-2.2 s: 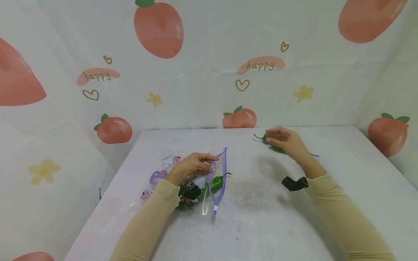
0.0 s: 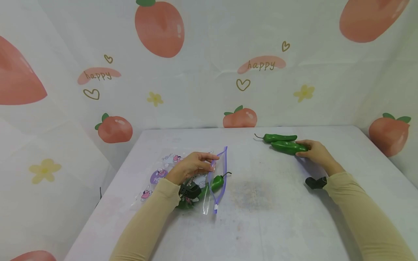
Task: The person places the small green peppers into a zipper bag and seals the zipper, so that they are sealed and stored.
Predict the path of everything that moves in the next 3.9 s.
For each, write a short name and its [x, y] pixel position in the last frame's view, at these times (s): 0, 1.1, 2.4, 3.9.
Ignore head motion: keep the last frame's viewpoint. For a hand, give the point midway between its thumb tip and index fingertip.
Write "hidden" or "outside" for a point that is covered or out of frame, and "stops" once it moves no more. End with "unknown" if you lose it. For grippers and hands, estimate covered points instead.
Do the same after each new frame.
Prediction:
plump green pepper: [289, 147] [293, 145] [267, 154] [243, 177]
right hand: [297, 149] [298, 146] [274, 155] [250, 177]

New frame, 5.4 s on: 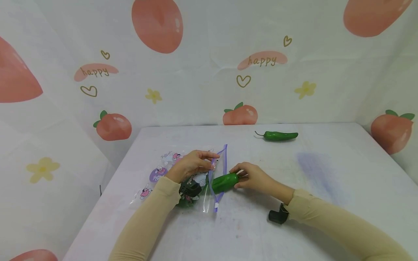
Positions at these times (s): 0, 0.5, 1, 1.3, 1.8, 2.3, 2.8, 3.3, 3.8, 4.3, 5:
plump green pepper: [219, 184] [214, 188] [211, 189] [209, 190] stops
right hand: [231, 182] [226, 182] [221, 181] [219, 182] [217, 185] [217, 185] [224, 173] [241, 153] [262, 137] [273, 133] [277, 136]

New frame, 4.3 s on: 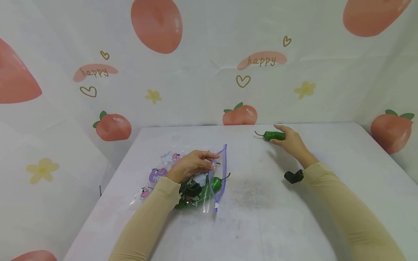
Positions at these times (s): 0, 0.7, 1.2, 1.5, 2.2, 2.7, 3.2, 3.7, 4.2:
slender green pepper with curved stem: [278, 136] [279, 136] [277, 139] [277, 140] [275, 145] [275, 144] [271, 145] [268, 151] [262, 158]
right hand: [272, 133] [277, 136] [277, 140] [277, 141] [276, 144] [276, 145] [273, 147] [269, 152] [262, 159]

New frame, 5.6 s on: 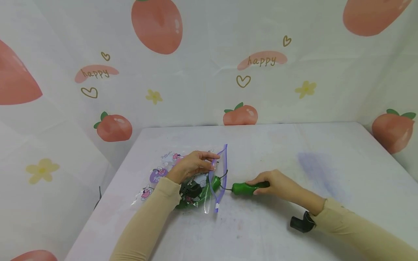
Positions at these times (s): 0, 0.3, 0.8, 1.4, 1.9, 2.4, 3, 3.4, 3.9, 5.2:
slender green pepper with curved stem: [249, 188] [246, 189] [238, 184] [232, 184] [230, 185] [222, 183] [216, 182] [212, 185] stops
right hand: [249, 191] [245, 190] [240, 185] [236, 185] [233, 187] [231, 182] [227, 177] [221, 181] [218, 185] [219, 181]

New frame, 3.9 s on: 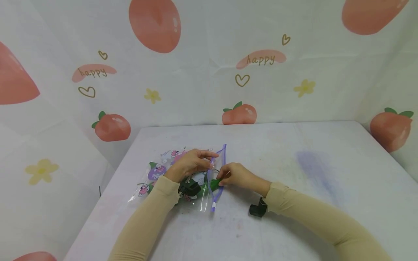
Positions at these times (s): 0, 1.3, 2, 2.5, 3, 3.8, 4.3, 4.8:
left hand: [213, 162] [213, 162] [213, 163] [213, 163] [213, 163] [211, 198] [213, 227] [213, 212]
right hand: [217, 184] [218, 181] [225, 201] [215, 210] [212, 207] [218, 199] stops

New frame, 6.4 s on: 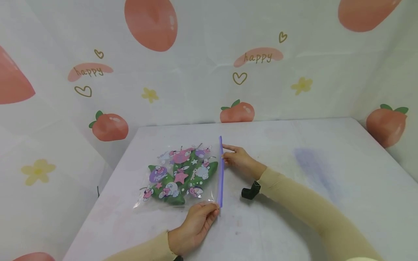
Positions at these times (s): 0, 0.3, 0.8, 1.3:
right hand: [221, 151] [224, 142] [225, 136] [223, 144]

